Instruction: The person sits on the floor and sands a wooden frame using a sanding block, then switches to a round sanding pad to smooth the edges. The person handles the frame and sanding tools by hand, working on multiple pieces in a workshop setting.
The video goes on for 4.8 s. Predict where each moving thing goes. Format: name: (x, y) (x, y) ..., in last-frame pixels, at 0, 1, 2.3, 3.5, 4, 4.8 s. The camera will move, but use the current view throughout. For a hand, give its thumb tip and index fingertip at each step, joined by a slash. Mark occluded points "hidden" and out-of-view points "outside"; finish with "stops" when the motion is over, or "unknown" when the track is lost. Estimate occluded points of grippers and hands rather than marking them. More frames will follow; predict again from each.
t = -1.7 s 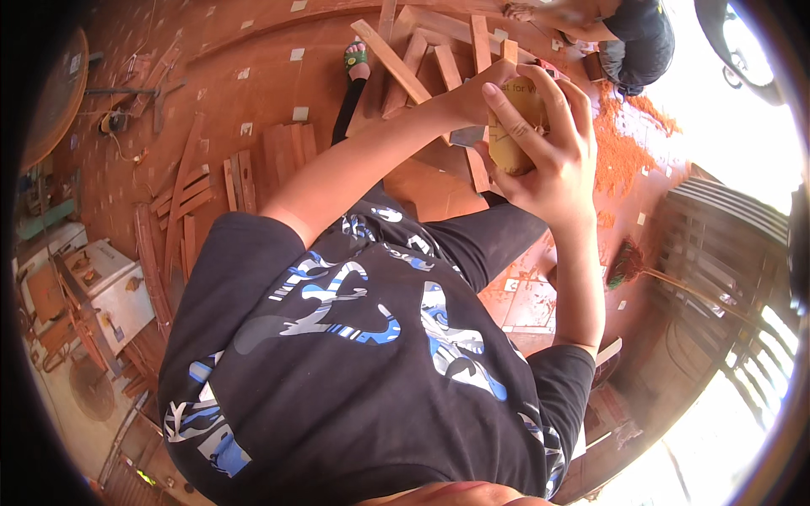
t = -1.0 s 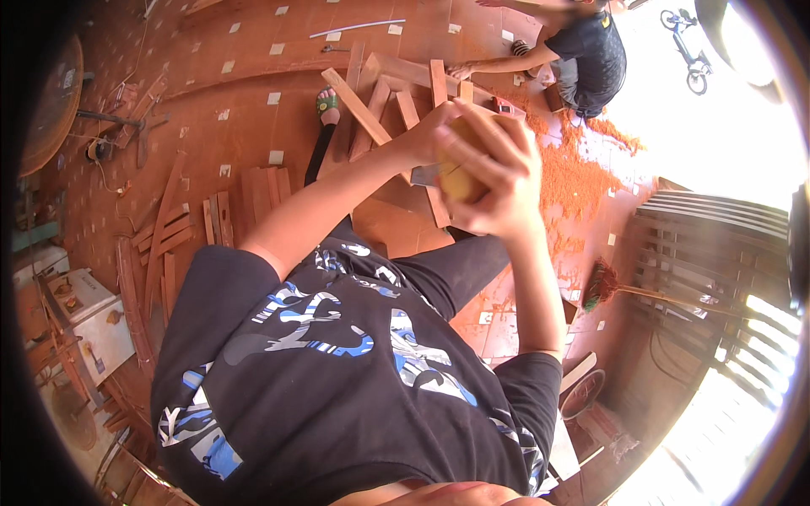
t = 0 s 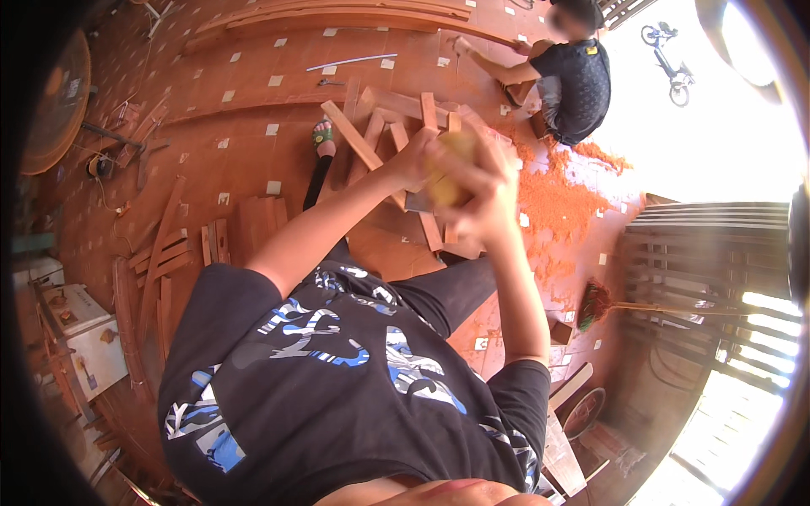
round yellow sanding pad: (449, 168) (439, 183) (456, 250) (405, 211) (409, 215) (335, 231)
square wooden bar: (454, 125) (448, 129) (398, 258) hidden hidden (350, 208)
left hand: (458, 173)/(458, 162) (446, 167)/(449, 167) (418, 281)/(420, 258) (427, 207)/(445, 199) (432, 230)/(441, 217) (338, 222)/(339, 201)
right hand: (440, 196)/(434, 147) (419, 210)/(414, 163) (448, 282)/(476, 233) (404, 255)/(391, 229) (408, 250)/(385, 224) (349, 253)/(337, 227)

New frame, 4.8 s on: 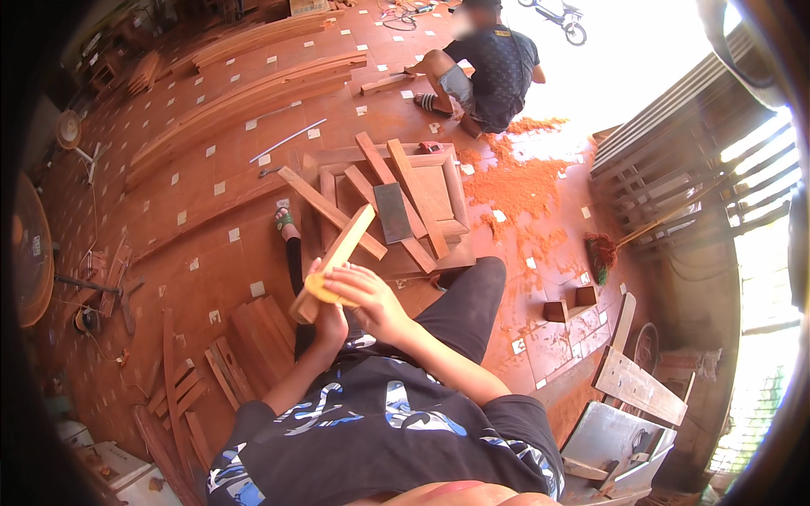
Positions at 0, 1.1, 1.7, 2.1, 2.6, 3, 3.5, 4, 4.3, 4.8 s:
round yellow sanding pad: (329, 286) (411, 223) (395, 229) (394, 229) (399, 231) (404, 228) (347, 264) (330, 274) (407, 220) (348, 247)
square wooden bar: (334, 263) (366, 246) (367, 243) (363, 246) (367, 245) (370, 242) stops
long wooden slat: (329, 210) (329, 210) (324, 210) (331, 217) (354, 215) stops
left hand: (329, 280)/(321, 262) (343, 260)/(343, 257) (341, 255)/(352, 258) (367, 263)/(367, 261) (392, 276)/(388, 265) (331, 275)/(339, 270) (309, 254)/(321, 266) (309, 253)/(319, 268) (308, 254)/(318, 270) (298, 258)/(317, 272)
right hand: (352, 303)/(330, 279) (414, 242)/(408, 219) (393, 249)/(387, 223) (392, 241)/(384, 215) (400, 241)/(391, 214) (405, 239)/(398, 212) (353, 270)/(345, 244) (336, 280)/(326, 254) (401, 238)/(402, 208) (360, 262)/(350, 236)

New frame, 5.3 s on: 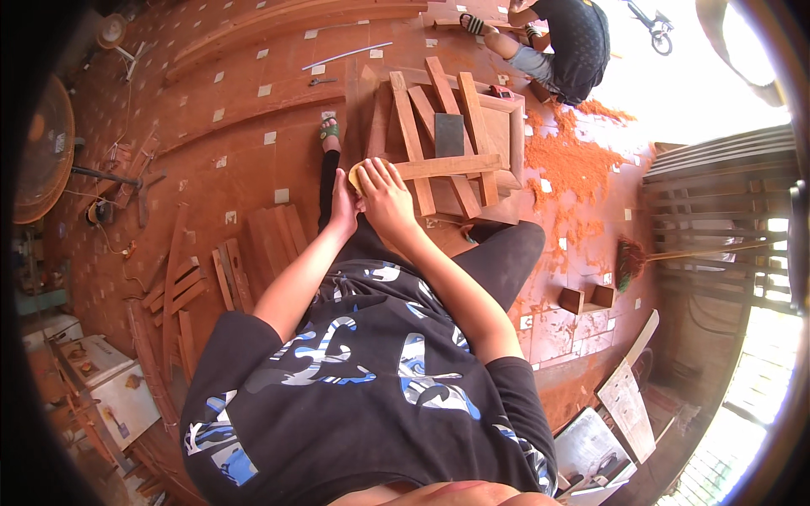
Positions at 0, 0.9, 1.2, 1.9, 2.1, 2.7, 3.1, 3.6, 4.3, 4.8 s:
round yellow sanding pad: (362, 177) (471, 157) (376, 169) (480, 157) (364, 184) (427, 165) (424, 161) (375, 176) (434, 157) (511, 177)
right hand: (373, 192)/(369, 165) (464, 174)/(471, 150) (377, 188)/(379, 159) (468, 174)/(479, 150) (382, 197)/(376, 172) (424, 188)/(431, 161) (421, 182)/(418, 159) (386, 195)/(375, 172) (439, 182)/(435, 159) (511, 179)/(516, 169)

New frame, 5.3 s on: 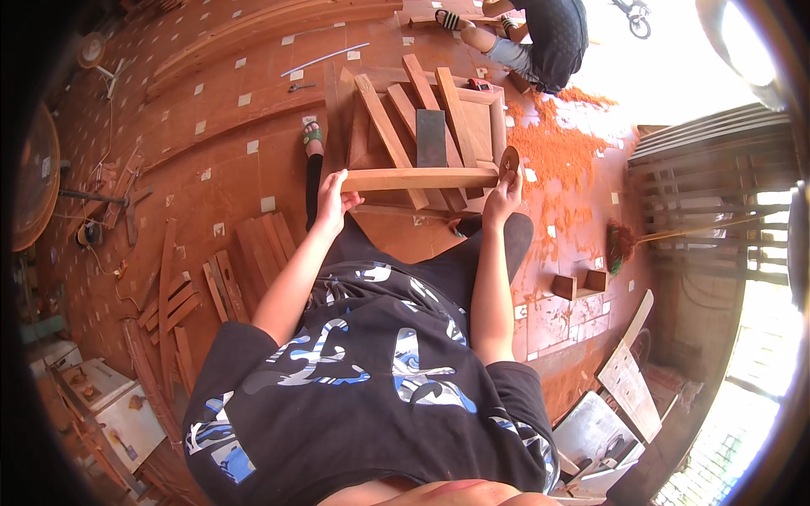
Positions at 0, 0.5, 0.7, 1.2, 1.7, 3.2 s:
round yellow sanding pad: (509, 168) (502, 162) (489, 157) stops
square wooden bar: (420, 178) (420, 176) (412, 171) (372, 175) (546, 152) (516, 206)
left hand: (343, 171)/(349, 175) (341, 171)/(346, 165) (335, 171)/(340, 163) (301, 170)/(302, 151) (416, 235)/(417, 236) (389, 249)/(379, 249)
right hand: (511, 172)/(514, 162) (505, 166)/(506, 156) (480, 169)/(497, 149) (444, 182)/(445, 172) (509, 191)/(515, 197) (495, 225)/(487, 236)

